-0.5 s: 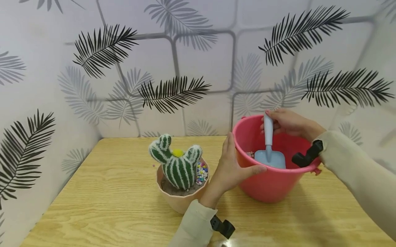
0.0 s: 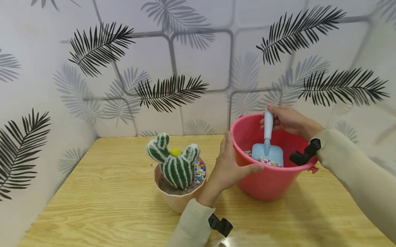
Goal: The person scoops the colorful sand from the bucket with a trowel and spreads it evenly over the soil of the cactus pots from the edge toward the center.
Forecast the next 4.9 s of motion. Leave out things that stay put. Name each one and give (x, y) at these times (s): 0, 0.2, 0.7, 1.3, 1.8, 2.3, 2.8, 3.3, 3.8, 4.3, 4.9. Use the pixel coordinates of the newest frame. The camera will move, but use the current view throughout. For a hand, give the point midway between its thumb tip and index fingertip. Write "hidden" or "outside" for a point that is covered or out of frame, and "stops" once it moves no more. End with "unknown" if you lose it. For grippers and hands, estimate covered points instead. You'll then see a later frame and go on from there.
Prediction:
light blue plastic trowel: (267, 143) (267, 141) (265, 137) (270, 132) (270, 130) (273, 130) (270, 129) (264, 128) (260, 127) (257, 126) (250, 126)
left hand: (242, 143) (241, 143) (241, 143) (242, 143) (241, 143) (242, 144) (240, 145) (239, 151) (233, 155) (228, 159) (222, 166)
right hand: (259, 112) (259, 110) (260, 107) (266, 103) (268, 101) (270, 101) (269, 100) (265, 99) (262, 99) (259, 98) (254, 98)

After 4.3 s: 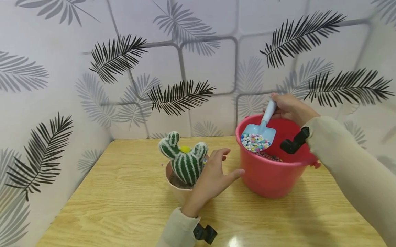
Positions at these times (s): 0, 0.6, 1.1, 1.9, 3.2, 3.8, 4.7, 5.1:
light blue plastic trowel: (262, 126) (255, 126) (247, 126) (238, 129) (227, 133) (223, 135) stops
left hand: (235, 157) (229, 162) (220, 167) (207, 173) (171, 168) (174, 166) (185, 168) (182, 170)
right hand: (263, 99) (259, 99) (250, 100) (242, 100) (232, 105) (228, 107) stops

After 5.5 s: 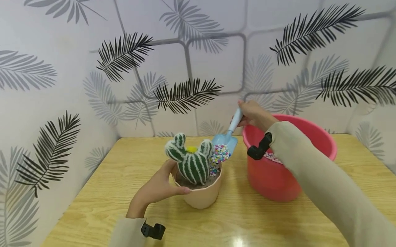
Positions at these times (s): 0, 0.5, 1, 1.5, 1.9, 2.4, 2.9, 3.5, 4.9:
right hand: (236, 106) (235, 106) (236, 106) (236, 106) (236, 106) (235, 106) (231, 106) (229, 102) (223, 102)

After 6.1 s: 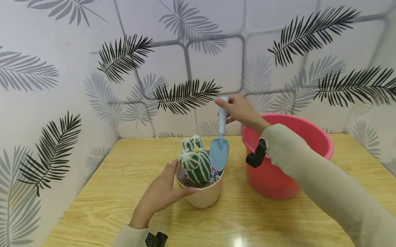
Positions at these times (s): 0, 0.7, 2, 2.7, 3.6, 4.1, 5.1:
light blue plastic trowel: (221, 139) (227, 131) (236, 122) (242, 112) (257, 105) (271, 107) (284, 115)
left hand: (188, 168) (189, 168) (184, 174) (189, 189) (209, 195) (224, 192) (240, 182)
right hand: (217, 107) (223, 97) (237, 87) (247, 76) (264, 68) (276, 70) (285, 80)

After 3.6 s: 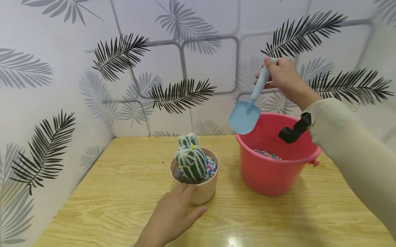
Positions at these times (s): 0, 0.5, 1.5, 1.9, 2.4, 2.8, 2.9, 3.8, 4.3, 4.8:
light blue plastic trowel: (251, 104) (264, 106) (276, 114) (278, 117) (279, 122) (281, 126) (281, 129) (283, 135) (278, 141) (276, 143)
left hand: (204, 191) (218, 188) (234, 179) (239, 170) (243, 160) (244, 157) (245, 156) (246, 146) (248, 142) (248, 140)
right hand: (257, 68) (268, 70) (277, 81) (279, 84) (280, 89) (280, 93) (280, 95) (279, 105) (274, 111) (273, 113)

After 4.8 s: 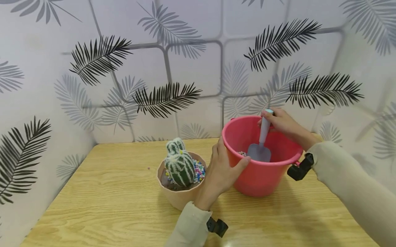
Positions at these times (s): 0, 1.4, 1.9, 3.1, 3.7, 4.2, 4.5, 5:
light blue plastic trowel: (261, 145) (261, 136) (256, 146) (260, 147) (257, 145) (259, 149) (262, 153) (262, 147)
right hand: (257, 116) (260, 113) (255, 120) (256, 119) (256, 119) (254, 123) (255, 124) (259, 120)

